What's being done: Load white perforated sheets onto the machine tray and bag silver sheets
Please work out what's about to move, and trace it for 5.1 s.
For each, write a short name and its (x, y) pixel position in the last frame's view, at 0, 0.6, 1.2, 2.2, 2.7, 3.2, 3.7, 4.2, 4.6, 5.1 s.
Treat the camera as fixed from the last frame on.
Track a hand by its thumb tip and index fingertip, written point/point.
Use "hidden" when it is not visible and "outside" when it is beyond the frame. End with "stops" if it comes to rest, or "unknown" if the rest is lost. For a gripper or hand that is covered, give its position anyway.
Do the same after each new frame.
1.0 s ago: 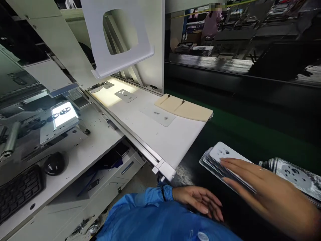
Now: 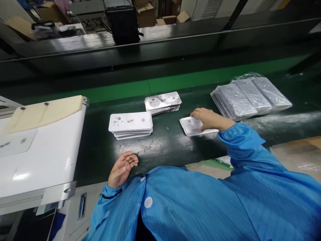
white perforated sheet: (130, 121) (130, 121) (130, 121) (130, 121) (130, 121) (130, 121) (128, 121) (43, 138) (27, 145) (19, 145)
bunch of silver sheets: (198, 125) (198, 125) (199, 124) (201, 129) (144, 152) (116, 154) (115, 161) (121, 157) (117, 161) (122, 156)
clear plastic bag: (198, 125) (198, 125) (199, 124) (201, 129) (144, 152) (116, 152) (115, 158) (121, 155) (118, 160) (122, 155)
left hand: (125, 166)/(131, 154) (125, 166)/(131, 153) (124, 166)/(131, 153) (124, 168)/(131, 154) (145, 163)/(142, 144) (124, 171)/(126, 154) (121, 188)/(130, 157) (122, 190)/(133, 157) (115, 194)/(132, 161) (119, 183)/(135, 156)
right hand: (201, 129)/(190, 118) (201, 130)/(191, 118) (199, 129)/(192, 118) (204, 130)/(201, 130) unknown

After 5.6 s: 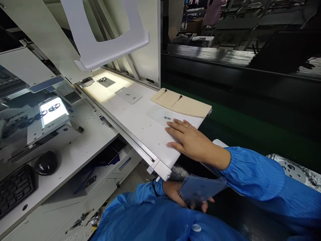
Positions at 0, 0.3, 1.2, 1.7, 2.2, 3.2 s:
bunch of silver sheets: (201, 189) (200, 189) (198, 187) (211, 201) (222, 219) (225, 221)
clear plastic bag: (202, 187) (202, 187) (200, 186) (214, 199) (224, 215) hidden
left hand: (186, 214)/(214, 204) (184, 214)/(213, 203) (186, 214)/(213, 201) (190, 226)/(215, 206) (199, 239)/(231, 227) (211, 238)/outside
right hand: (167, 144)/(165, 129) (167, 142)/(165, 127) (185, 148)/(178, 138) (235, 206)/(236, 214) (282, 240)/(259, 237) unknown

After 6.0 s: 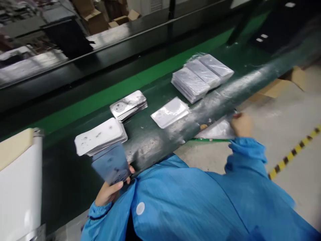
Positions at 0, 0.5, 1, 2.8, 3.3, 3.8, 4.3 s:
white perforated sheet: (99, 136) (99, 136) (99, 136) (55, 140) outside (1, 184) (0, 183)
bunch of silver sheets: (112, 165) (116, 162) (126, 103) hidden (93, 118) stops
left hand: (123, 179)/(128, 163) (126, 179)/(135, 164) (115, 182)/(120, 159) (105, 175)/(109, 166) (110, 174)/(113, 167) stops
right hand: (222, 110)/(220, 111) (128, 149)/(128, 152) (136, 107)/(130, 102) (52, 145)/(50, 139) outside outside outside

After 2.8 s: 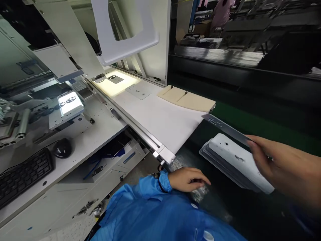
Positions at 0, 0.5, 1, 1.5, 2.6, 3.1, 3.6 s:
white perforated sheet: (232, 133) (169, 113) (170, 110) (170, 108) (168, 105) (153, 97) (153, 97)
right hand: (249, 145)/(244, 136) (170, 128)/(167, 118) (162, 135)/(171, 118) (162, 133)/(170, 117) (167, 134)/(169, 120) (232, 198)/(223, 184) unknown

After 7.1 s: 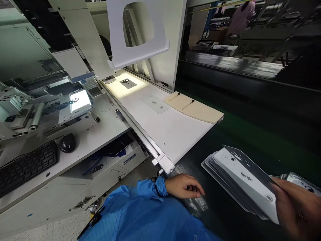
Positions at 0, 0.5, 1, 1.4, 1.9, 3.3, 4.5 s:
white perforated sheet: hidden (188, 126) (187, 133) (184, 128) (181, 125) (172, 115) (172, 115)

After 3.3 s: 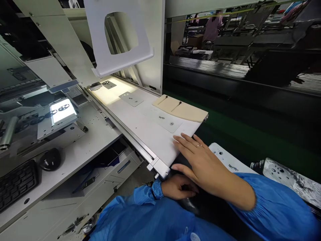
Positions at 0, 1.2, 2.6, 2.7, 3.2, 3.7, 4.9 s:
bagged bunch of silver sheets: hidden outside outside outside (242, 218) (234, 220) (222, 210)
left hand: (195, 195)/(199, 193) (198, 199)/(198, 198) (206, 208)/(205, 204) (213, 221)/(213, 205) (209, 207)/(214, 202) outside/(214, 240) (210, 235)/(222, 203)
right hand: (172, 165)/(172, 143) outside outside outside unknown

